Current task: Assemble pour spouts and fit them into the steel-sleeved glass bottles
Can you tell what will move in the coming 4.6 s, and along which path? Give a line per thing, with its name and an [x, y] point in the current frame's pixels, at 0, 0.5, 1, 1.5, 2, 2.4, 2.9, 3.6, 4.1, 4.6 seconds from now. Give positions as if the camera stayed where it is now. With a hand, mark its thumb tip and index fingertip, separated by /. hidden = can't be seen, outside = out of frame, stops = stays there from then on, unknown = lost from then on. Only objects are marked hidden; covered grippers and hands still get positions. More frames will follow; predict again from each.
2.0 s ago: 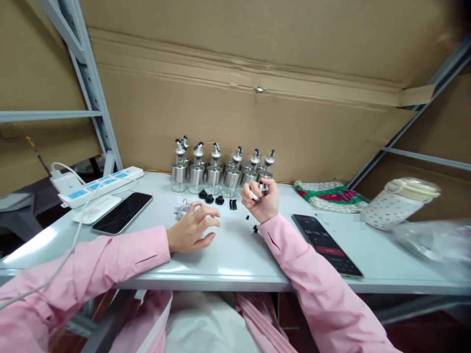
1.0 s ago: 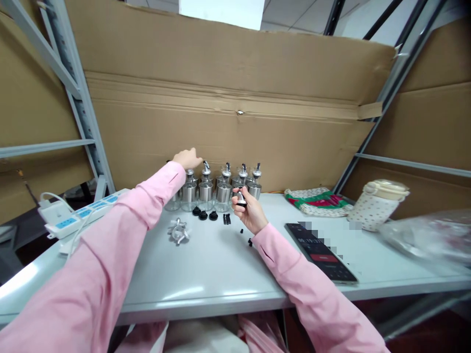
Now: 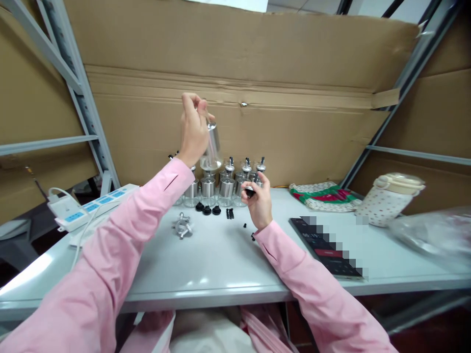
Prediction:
steel pour spout with black lever: [250, 188] [250, 184] [232, 189] [228, 204] [225, 204] [222, 206] [222, 205] [222, 206] [225, 205] [227, 208]
steel-sleeved glass bottle: [210, 145] [221, 233] [220, 240] [220, 242] [220, 243] [218, 245] [218, 244] [218, 245] [221, 245] [223, 246]
left hand: [206, 103]/[205, 105] [225, 207]/[226, 207] [225, 217]/[221, 206] [233, 226]/[228, 192] [230, 227]/[223, 200] [227, 228]/[221, 207] [224, 225]/[217, 210] [226, 224]/[219, 202] [226, 227]/[223, 201] [231, 227]/[227, 208]
right hand: [253, 183]/[258, 175] [250, 190]/[256, 178] [234, 201]/[231, 186] [236, 216]/[225, 201] [236, 224]/[227, 205] [233, 228]/[223, 211] [227, 217]/[222, 213] [228, 218]/[223, 213] [234, 217]/[230, 212] [236, 215]/[229, 207]

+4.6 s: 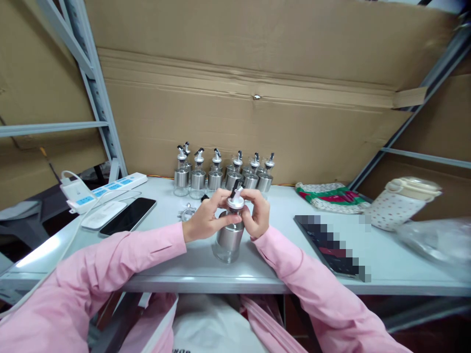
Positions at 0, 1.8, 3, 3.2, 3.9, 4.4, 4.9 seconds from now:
steel pour spout with black lever: [235, 200] [204, 151] stops
bare steel pour spout: hidden hidden hidden hidden [199, 219] [216, 221] [218, 216]
left hand: [239, 219]/[235, 200] [203, 171]/[200, 151] [204, 215]/[208, 197] [198, 237]/[203, 211] [202, 217]/[200, 218] [217, 217]/[218, 227] [217, 218]/[216, 224]
right hand: [243, 208]/[238, 199] [243, 195]/[238, 191] [248, 192]/[243, 189] [248, 192]/[243, 188] [251, 189]/[243, 188] [219, 215]/[215, 212] [221, 209]/[222, 209]

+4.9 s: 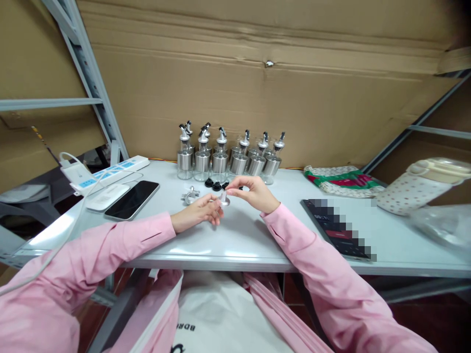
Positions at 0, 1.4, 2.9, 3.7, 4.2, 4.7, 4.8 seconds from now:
tiny black spout cap: hidden hidden [260, 210] [258, 208] [245, 201] [230, 192] hidden
right hand: [226, 192]/[226, 192] [256, 204]/[253, 205] [260, 222]/[259, 214] [261, 221]/[259, 214] [252, 219]/[251, 213] [232, 193]/[232, 191] [230, 195]/[230, 191]

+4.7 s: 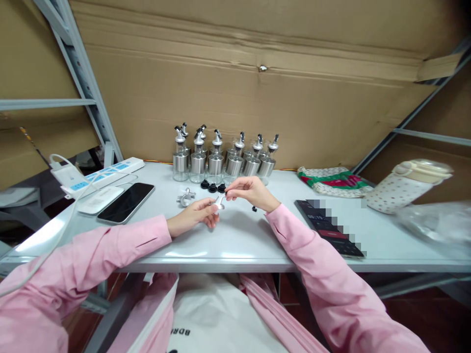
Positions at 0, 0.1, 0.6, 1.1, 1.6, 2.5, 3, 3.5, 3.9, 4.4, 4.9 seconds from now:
bare steel pour spout: [219, 203] [220, 202] [220, 203] [222, 212] [219, 206] stops
left hand: [221, 206]/[220, 211] [221, 206]/[220, 211] [219, 207]/[218, 213] [223, 217]/[221, 223] [217, 203]/[219, 211] stops
right hand: [227, 195]/[227, 192] [226, 196]/[226, 193] [225, 202]/[224, 195] [234, 218]/[226, 208] [242, 203]/[242, 201] [258, 212]/[260, 211] [259, 211]/[260, 211] [257, 210]/[258, 210] [256, 207]/[258, 206] [261, 212]/[260, 210] [258, 208]/[254, 201]

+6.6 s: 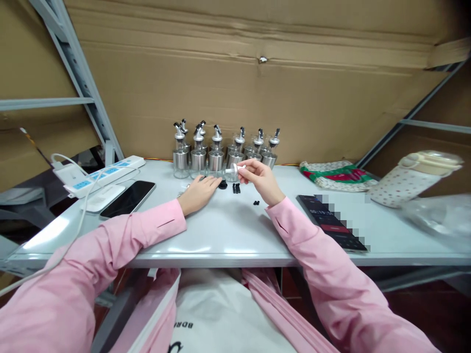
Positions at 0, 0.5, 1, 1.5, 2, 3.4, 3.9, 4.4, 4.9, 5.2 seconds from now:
bare steel pour spout: [236, 171] [236, 173] [229, 183] [229, 187] [229, 192] [228, 196] [229, 199] [226, 188] [220, 188] [221, 188]
black ribbed stopper: [215, 185] [220, 188] [221, 188] [222, 188] [222, 195] [221, 201] [224, 203] [223, 192] stops
left hand: [211, 188]/[223, 182] [214, 188]/[222, 186] [212, 193]/[219, 194] [213, 193]/[220, 180] [215, 201]/[228, 184] [219, 209]/[230, 188] [224, 212]/[233, 196] [225, 197]/[226, 187] [221, 198]/[224, 187] [220, 198]/[223, 185]
right hand: [238, 168]/[238, 168] [237, 171]/[237, 170] [234, 183]/[232, 180] [234, 187]/[233, 184] [233, 194]/[233, 189] [231, 197]/[230, 192] [233, 197]/[230, 193] [228, 188]/[223, 185] [224, 197]/[219, 185] [224, 199]/[219, 184]

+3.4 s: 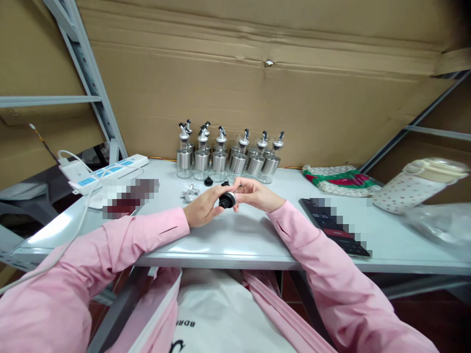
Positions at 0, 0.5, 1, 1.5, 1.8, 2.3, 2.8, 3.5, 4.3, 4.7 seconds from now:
bare steel pour spout: [232, 197] [233, 200] [230, 189] [224, 189] [225, 188] [224, 187] [222, 188] [224, 189] [222, 187] [221, 194]
black ribbed stopper: [226, 201] [229, 204] [228, 193] [224, 192] [226, 191] [231, 186] [228, 188] [230, 189] [220, 190] [221, 199]
left hand: [223, 210]/[235, 189] [228, 213]/[237, 197] [229, 198]/[230, 188] [225, 198]/[227, 188] [223, 199]/[226, 186] [219, 192]/[220, 185] [220, 189]/[216, 197] [221, 192]/[220, 190] [222, 195]/[221, 187] [221, 206]/[219, 197]
right hand: [235, 198]/[234, 193] [237, 198]/[234, 194] [232, 189]/[227, 186] [227, 197]/[222, 186] [228, 200]/[223, 185] [235, 187]/[225, 182] [229, 188]/[226, 184] [228, 186]/[235, 190] [225, 194]/[226, 184] [226, 205]/[225, 198]

